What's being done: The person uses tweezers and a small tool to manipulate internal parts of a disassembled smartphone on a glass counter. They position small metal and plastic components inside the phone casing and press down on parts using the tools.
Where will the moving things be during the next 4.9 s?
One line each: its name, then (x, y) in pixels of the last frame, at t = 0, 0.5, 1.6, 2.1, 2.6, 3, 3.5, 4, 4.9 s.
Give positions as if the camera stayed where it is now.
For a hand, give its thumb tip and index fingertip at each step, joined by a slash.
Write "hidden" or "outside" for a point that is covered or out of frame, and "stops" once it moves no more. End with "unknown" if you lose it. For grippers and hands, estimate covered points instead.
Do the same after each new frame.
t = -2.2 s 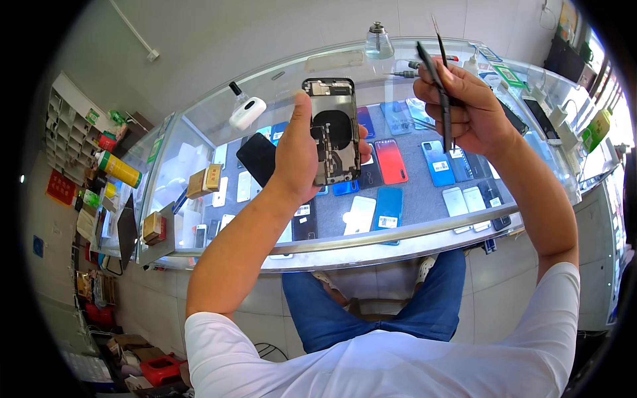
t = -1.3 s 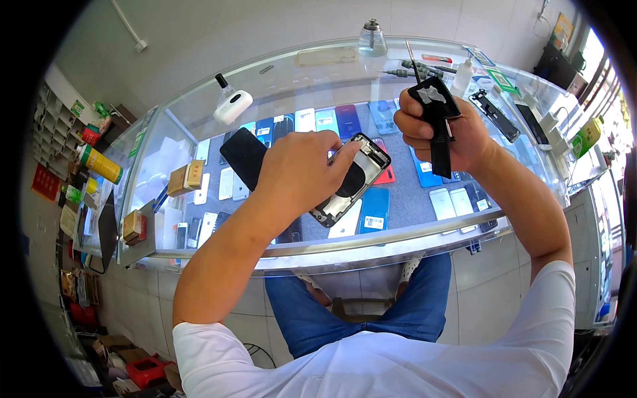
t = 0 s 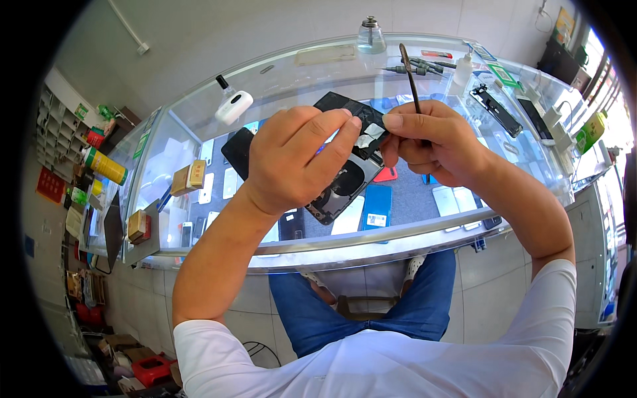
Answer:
black L-shaped phone battery: (350, 117) (362, 125) (368, 127) (367, 121) (362, 122) (373, 136) (381, 152) (382, 150) (369, 142)
thin metal pry tool: (413, 92) (418, 99) (425, 107) (430, 100) (445, 94) (425, 167) (416, 194) (454, 134) hidden
white adhesive strip: (369, 134) (370, 132) (373, 133) (377, 128) (369, 123) (379, 137) (386, 152) (385, 149) (376, 137)
left hand: (335, 139)/(355, 121) (331, 144)/(356, 121) (342, 141)/(358, 120) (336, 134)/(355, 108) (335, 140)/(352, 115) (350, 146)/(360, 127) (356, 156)/(370, 141) (354, 162)/(370, 144) (344, 156)/(364, 137)
right hand: (389, 116)/(385, 144) (391, 123)/(385, 144) (386, 133)/(373, 151) (397, 114)/(385, 145) (400, 118)/(393, 105) (399, 148)/(393, 136) (405, 151)/(402, 147) (407, 151)/(406, 150) (413, 98)/(411, 94)

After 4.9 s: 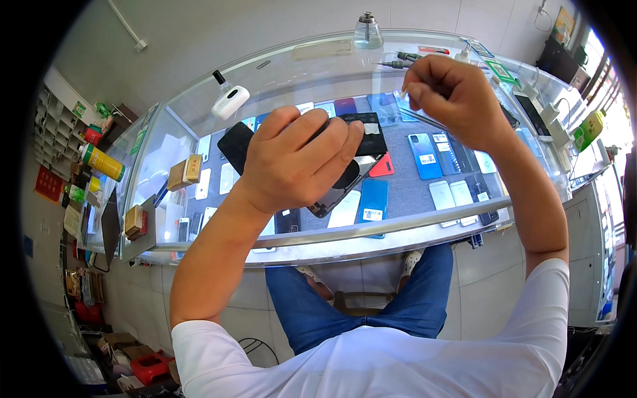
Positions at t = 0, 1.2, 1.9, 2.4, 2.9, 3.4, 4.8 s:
black L-shaped phone battery: (364, 134) (378, 169) (385, 171) (381, 166) (375, 160) (370, 152) (375, 158)
thin metal pry tool: hidden (399, 204) (419, 174) (421, 117) (428, 99) (457, 81) (405, 185)
white adhesive strip: (371, 129) (377, 154) (388, 159) (386, 155) (387, 148) (404, 135) hidden
left hand: (339, 148)/(359, 130) (353, 158)/(365, 153) (356, 166)/(371, 157) (352, 164)/(368, 153) (346, 167)/(367, 149) (339, 159)/(359, 139) (345, 163)/(365, 148)
right hand: (409, 90)/(407, 87) (403, 168)/(399, 155) (412, 166)/(407, 158) (397, 150)/(398, 154) (400, 138)/(400, 147) (426, 123)/(424, 133) (396, 159)/(395, 145)

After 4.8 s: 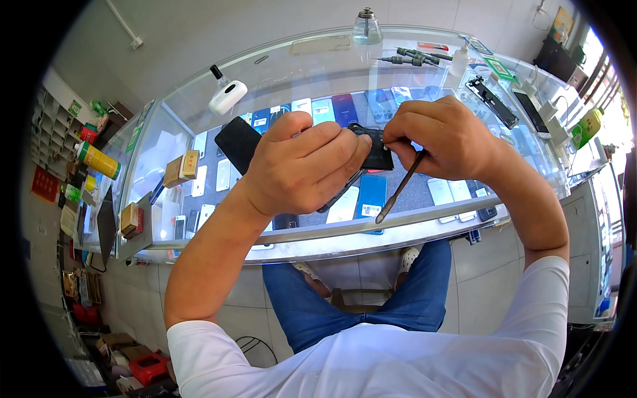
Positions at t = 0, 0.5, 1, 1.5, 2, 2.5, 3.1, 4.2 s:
black L-shaped phone battery: (376, 151) (368, 139) (371, 143) (375, 153) (378, 156) (375, 149) (374, 155) (373, 150)
thin metal pry tool: (406, 179) (430, 102) (422, 146) (405, 192) (405, 190) (449, 165) (416, 188) (436, 158)
left hand: (345, 156)/(366, 141) (342, 146)/(354, 136) (342, 154)/(363, 135) (346, 157)/(367, 142) (349, 161)/(370, 144) (344, 158)/(366, 141) stops
right hand: (397, 153)/(397, 138) (405, 132)/(406, 138) (404, 131)/(396, 118) (404, 161)/(403, 149) (402, 151)/(400, 144) (414, 148)/(413, 137) (403, 150)/(396, 142) (415, 154)/(411, 147)

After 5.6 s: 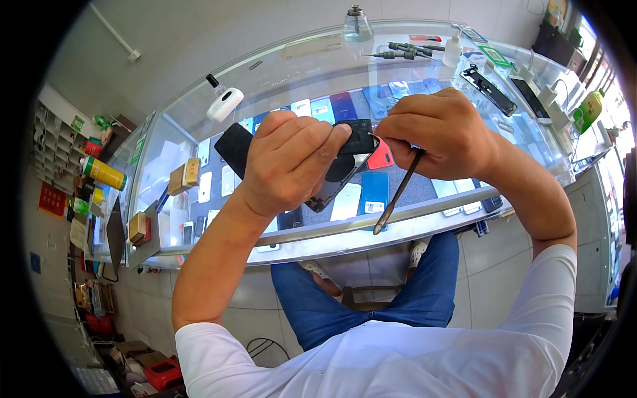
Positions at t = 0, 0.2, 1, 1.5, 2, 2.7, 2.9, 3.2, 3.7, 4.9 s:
black L-shaped phone battery: (354, 137) (347, 130) (238, 82) (194, 77) (232, 75) (322, 95) (311, 107) (313, 114) (313, 109) (306, 113)
thin metal pry tool: (404, 182) (444, 183) (289, 113) (248, 101) (283, 53) (337, 55) (330, 76) (318, 87) (323, 69) (326, 78)
left hand: (327, 145)/(342, 128) (320, 142)/(337, 124) (216, 69)/(231, 70) (176, 70)/(187, 68) (222, 65)/(233, 70) (290, 114)/(307, 79) (292, 110)/(293, 84) (311, 117)/(315, 114) (306, 107)/(313, 112) (305, 102)/(308, 97)
right hand: (394, 133)/(385, 130) (404, 121)/(396, 114) (360, 95)/(385, 114) (257, 110)/(257, 105) (275, 73)/(282, 73) (336, 90)/(339, 102) (329, 101)/(331, 105) (326, 107)/(332, 110) (327, 95)/(334, 107) (323, 109)/(327, 101)

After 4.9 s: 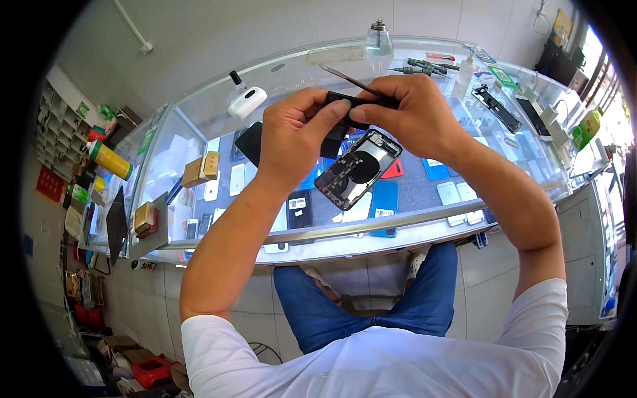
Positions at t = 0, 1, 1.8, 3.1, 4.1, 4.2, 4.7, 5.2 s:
black L-shaped phone battery: (340, 116) (347, 104) (365, 85) (348, 111) (224, 112) (220, 117) (223, 124) (228, 132)
thin metal pry tool: (361, 86) (384, 58) (404, 43) (361, 67) (373, 79) (375, 80) (378, 79) (413, 73)
left hand: (341, 106)/(343, 102) (338, 102)/(344, 92) (352, 112)/(366, 112) (344, 104)/(351, 101) (218, 116)/(213, 115) (211, 122)/(207, 121) (251, 120)/(244, 111) (354, 192)/(334, 151)
right hand: (357, 114)/(359, 107) (360, 89)/(360, 87) (379, 70)/(375, 70) (362, 97)/(357, 89) (387, 85)/(384, 87) (387, 86)/(386, 88) (393, 85)/(392, 85) (432, 79)/(434, 79)

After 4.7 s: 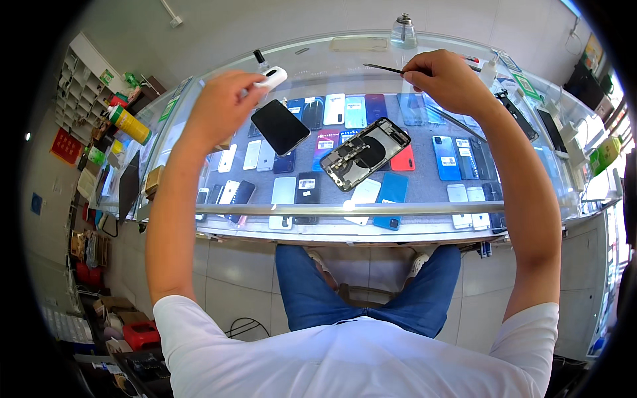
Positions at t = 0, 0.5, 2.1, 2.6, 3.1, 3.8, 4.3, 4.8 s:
opened smartphone casing: (365, 154) (368, 146) (396, 152) (396, 152) (396, 152) (391, 141) (386, 135) (386, 135)
thin metal pry tool: (396, 71) (433, 69) hidden hidden (405, 87) (412, 81) stops
left hand: (268, 96)/(263, 88) (359, 176)/(345, 135) unknown
right hand: (410, 77)/(409, 77) (451, 76)/(453, 77) (426, 62)/(425, 59) (431, 65)/(428, 63) (405, 93)/(399, 87) (412, 168)/(403, 127) (420, 152)/(397, 120) (401, 128)/(397, 131)

